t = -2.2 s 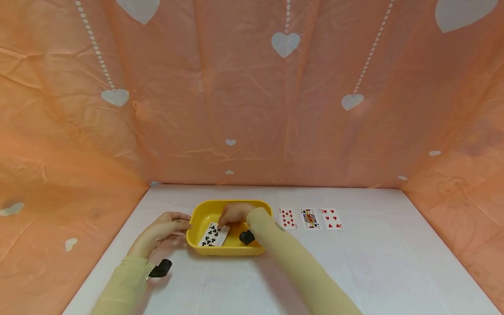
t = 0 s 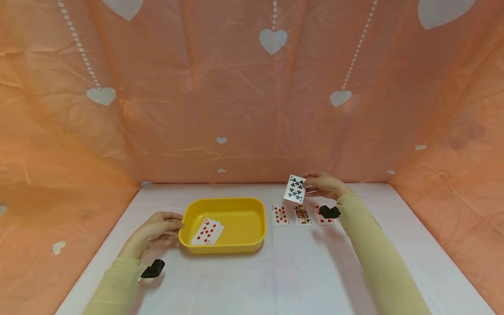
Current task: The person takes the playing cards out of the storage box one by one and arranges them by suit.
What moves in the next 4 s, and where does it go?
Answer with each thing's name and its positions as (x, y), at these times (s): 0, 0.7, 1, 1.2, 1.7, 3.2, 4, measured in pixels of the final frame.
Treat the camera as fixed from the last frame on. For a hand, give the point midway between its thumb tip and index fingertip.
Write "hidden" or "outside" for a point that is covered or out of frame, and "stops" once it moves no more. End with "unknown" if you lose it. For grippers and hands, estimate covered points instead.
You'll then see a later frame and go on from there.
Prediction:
nine of clubs playing card: hidden (338, 206) (347, 211) (347, 212) (345, 211) (344, 215) (344, 215)

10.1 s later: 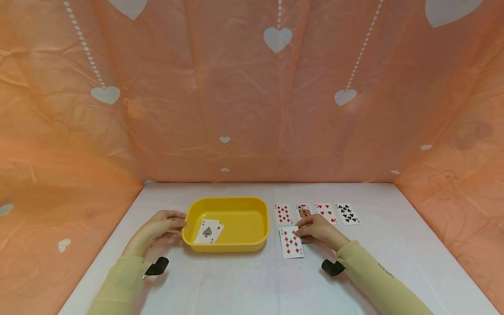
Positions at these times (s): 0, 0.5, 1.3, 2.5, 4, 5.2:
right hand: (293, 231) (292, 232) (293, 232) (263, 185) (208, 214) (212, 224)

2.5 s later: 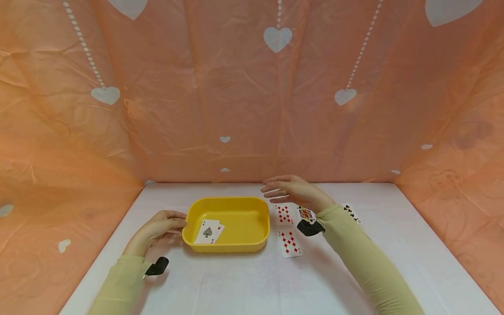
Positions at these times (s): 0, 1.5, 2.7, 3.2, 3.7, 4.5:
ace of spades playing card: (207, 232) (207, 232) (209, 233) (210, 229) (212, 222) (244, 197)
right hand: (263, 185) (208, 215) (212, 225) (215, 221) (218, 215) (244, 190)

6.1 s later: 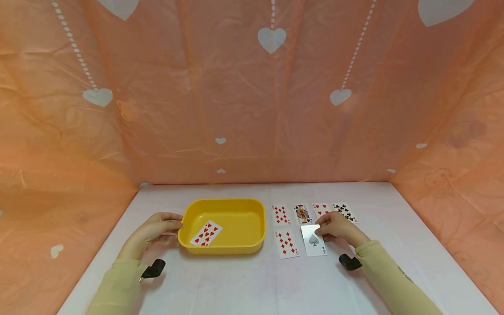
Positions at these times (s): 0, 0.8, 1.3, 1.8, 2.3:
right hand: (313, 232) (314, 230) (308, 208) (281, 183) (242, 180)

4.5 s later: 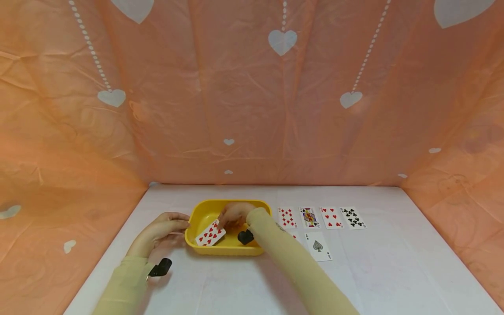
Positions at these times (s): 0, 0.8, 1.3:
nine of hearts playing card: (209, 234) (214, 230) (224, 215)
right hand: (216, 228) (222, 222) (229, 212)

